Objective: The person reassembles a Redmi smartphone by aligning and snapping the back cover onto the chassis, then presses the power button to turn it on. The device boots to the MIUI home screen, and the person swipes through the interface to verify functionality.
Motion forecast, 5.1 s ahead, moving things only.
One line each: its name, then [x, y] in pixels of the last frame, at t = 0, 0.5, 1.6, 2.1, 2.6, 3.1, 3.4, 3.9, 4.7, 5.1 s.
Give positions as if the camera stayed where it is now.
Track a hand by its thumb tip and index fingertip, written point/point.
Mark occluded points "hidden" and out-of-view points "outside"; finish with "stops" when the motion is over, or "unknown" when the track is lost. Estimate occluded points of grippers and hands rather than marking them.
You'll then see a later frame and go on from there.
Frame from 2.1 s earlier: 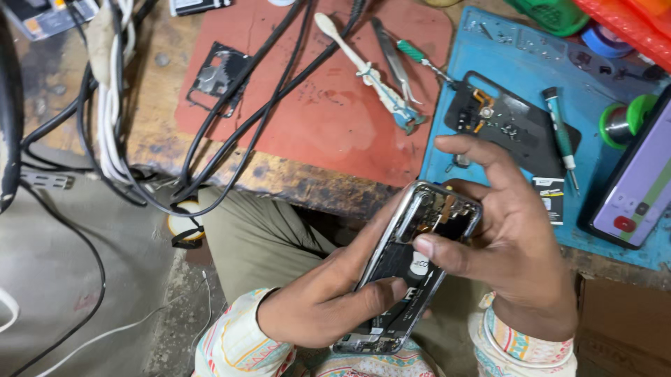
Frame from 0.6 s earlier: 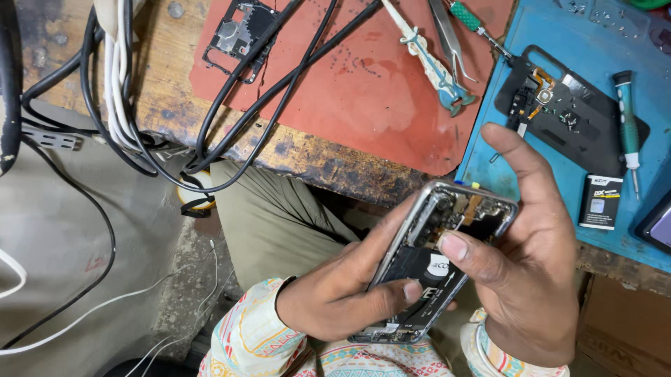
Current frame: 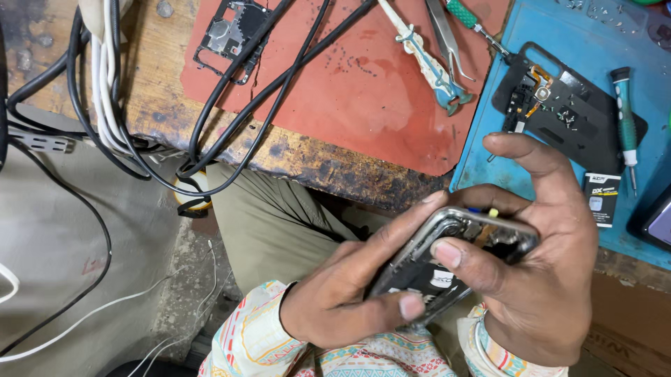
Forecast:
black Redmi smartphone with open back: [445, 270] [414, 266] [436, 242] [430, 243] [431, 261] [432, 276] [431, 277] [425, 274] [425, 276] [419, 277]
left hand: [415, 301]/[427, 201] [394, 241]/[402, 163] [403, 258]/[415, 196] [397, 253]/[405, 192] [400, 251]/[409, 202] [413, 282]/[433, 248] [412, 279]/[424, 230] [404, 265]/[423, 250] [394, 279]/[406, 248] [387, 273]/[390, 255]
right hand: [444, 250]/[494, 139] [437, 251]/[483, 153] [466, 240]/[485, 212] [453, 259]/[468, 207] [419, 274]/[442, 221] [426, 287]/[452, 233] [427, 287]/[456, 233] [419, 280]/[451, 223] [418, 286]/[466, 219] [417, 292]/[460, 233]

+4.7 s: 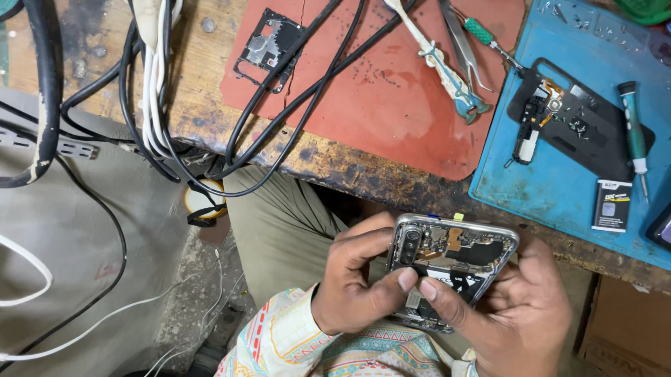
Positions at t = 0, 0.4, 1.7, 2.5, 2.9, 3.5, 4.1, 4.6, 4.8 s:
black Redmi smartphone with open back: [442, 274] [436, 276] [450, 305] [395, 236] [389, 288] [379, 307] [381, 296] [380, 256] [381, 253]
left hand: [413, 277]/[424, 248] [405, 272]/[407, 255] [404, 313]/[419, 282] [379, 233]/[382, 208] [311, 297]/[436, 176] [338, 327]/[376, 298] [354, 295]/[375, 278] [404, 251]/[396, 232] [407, 251]/[399, 235]
right hand: [435, 284]/[479, 220] [433, 290]/[474, 234] [439, 314]/[489, 256] [400, 283]/[426, 226] [406, 334]/[393, 244] [419, 339]/[401, 315] [423, 325]/[394, 308] [416, 283]/[443, 257] [416, 286]/[440, 258]

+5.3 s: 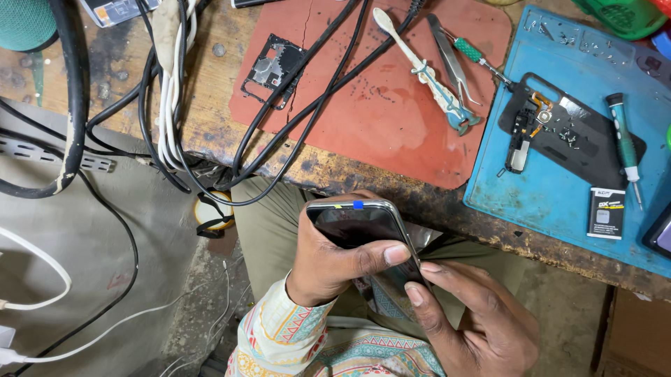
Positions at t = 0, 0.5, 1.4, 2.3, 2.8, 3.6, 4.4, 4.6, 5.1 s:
black Redmi smartphone with open back: [377, 257] [377, 252] [388, 179] [386, 181] [386, 182] [386, 188] [390, 188] [390, 188] [364, 165]
left hand: [400, 253]/[393, 236] [398, 249]/[392, 230] [426, 155]/[418, 139] [422, 157]/[415, 138] [420, 160]/[415, 140] [421, 167]/[415, 144] [426, 166]/[420, 147] [426, 166]/[420, 147] [356, 114]/[341, 91]
right hand: [415, 287]/[433, 263] [413, 283]/[431, 257] [434, 207]/[452, 181] [431, 206]/[448, 177] [431, 207]/[448, 180] [432, 212]/[448, 182] [433, 211]/[454, 176] [435, 211]/[461, 168] [480, 221]/[460, 178]

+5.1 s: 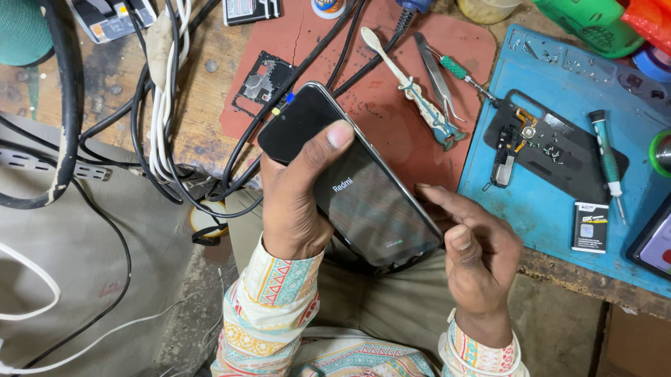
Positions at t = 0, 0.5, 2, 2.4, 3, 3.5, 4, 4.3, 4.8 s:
black Redmi smartphone with open back: [350, 180] [338, 163] [330, 171] [333, 145] [342, 146] [348, 143] [361, 135] stops
left hand: [341, 133]/[328, 112] [322, 122]/[307, 107] [310, 141]/[295, 120] [307, 103]/[300, 91] [316, 110]/[322, 106] [321, 128]/[330, 109] [298, 128]/[344, 114] [343, 144]/[350, 125] [352, 147]/[347, 126]
right hand: [460, 235]/[443, 193] [393, 242]/[423, 181] [456, 189]/[433, 173] [389, 220]/[436, 147] [372, 216]/[434, 142] [385, 222]/[445, 140] [396, 219]/[446, 137] [397, 213]/[451, 139] [384, 215]/[448, 135]

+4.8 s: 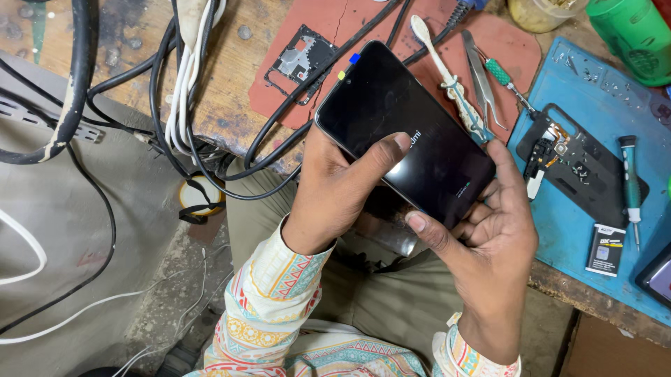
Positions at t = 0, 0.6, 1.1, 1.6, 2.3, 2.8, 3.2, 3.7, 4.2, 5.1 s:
black Redmi smartphone with open back: [406, 136] [404, 135] [395, 131] [389, 134] [366, 139] [349, 141] [354, 136] stops
curved metal tweezers: [478, 75] [478, 75] [478, 75] [477, 81] [484, 126] [492, 128] [487, 263] [472, 266] [547, 261] [464, 268]
left hand: [402, 143]/[399, 119] [404, 144]/[399, 119] [372, 129]/[376, 105] [361, 116]/[368, 96] [343, 121]/[373, 81] [262, 98]/[360, 86] [281, 100]/[386, 122] [290, 114]/[387, 125] [293, 102]/[387, 119] [292, 106]/[383, 111]
right hand: [417, 217]/[491, 145] [439, 202]/[493, 147] [554, 192]/[558, 161] [493, 125]/[513, 101] [494, 177]/[509, 150] [481, 198]/[482, 165] [389, 249]/[443, 244] [380, 236]/[401, 237] [478, 267]/[483, 252] [412, 246]/[453, 242]

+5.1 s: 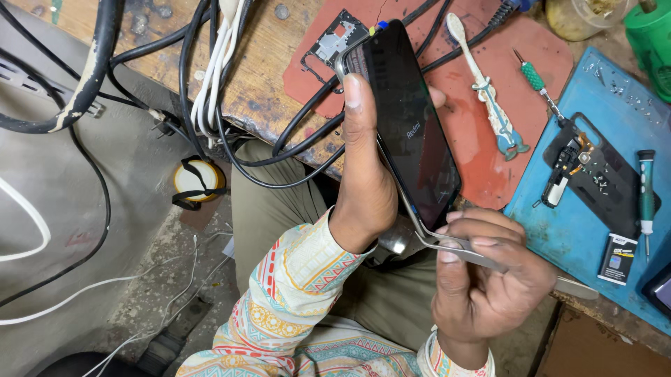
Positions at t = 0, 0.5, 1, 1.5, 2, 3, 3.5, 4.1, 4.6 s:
black Redmi smartphone with open back: [406, 126] [407, 124] [406, 127] [403, 124] [405, 125] [402, 126] [397, 133] [406, 140] [356, 149]
curved metal tweezers: [505, 264] [502, 261] [496, 245] [492, 241] [481, 220] [488, 213] [578, 244] [538, 239] [525, 197]
left hand: [345, 88]/[432, 102] [348, 89]/[436, 110] [347, 90]/[436, 111] [342, 93]/[434, 104] [340, 97]/[435, 108] [335, 94]/[434, 113] [318, 84]/[424, 110] [329, 85]/[423, 83] [248, 104]/[360, 81]
right hand: [449, 241]/[495, 239] [444, 234]/[489, 237] [443, 222]/[478, 224] [405, 221]/[475, 227] [416, 216]/[476, 206] [421, 218]/[477, 208] [515, 230]/[555, 235] [479, 221]/[513, 228] [485, 186]/[508, 179]

